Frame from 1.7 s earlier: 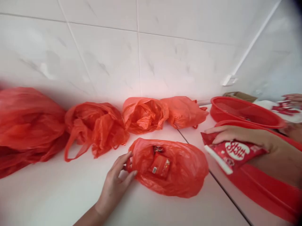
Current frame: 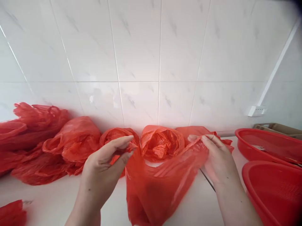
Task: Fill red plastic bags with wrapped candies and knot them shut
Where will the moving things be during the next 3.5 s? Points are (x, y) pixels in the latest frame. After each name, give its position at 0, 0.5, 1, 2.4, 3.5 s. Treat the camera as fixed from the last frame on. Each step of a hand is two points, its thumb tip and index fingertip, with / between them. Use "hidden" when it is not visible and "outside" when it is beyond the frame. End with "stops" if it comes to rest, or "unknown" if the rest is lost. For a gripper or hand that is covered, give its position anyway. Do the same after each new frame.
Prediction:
red plastic bag with candies: (158, 185) (163, 184) (164, 185) (160, 220) outside
left hand: (131, 151)/(128, 137) (133, 176)/(126, 141) (159, 183)/(159, 177) (161, 187)/(155, 196) (171, 205)/(176, 208)
right hand: (202, 136)/(201, 139) (196, 150)/(192, 133) (173, 176)/(168, 164) (158, 197)/(156, 178) (167, 193)/(160, 182)

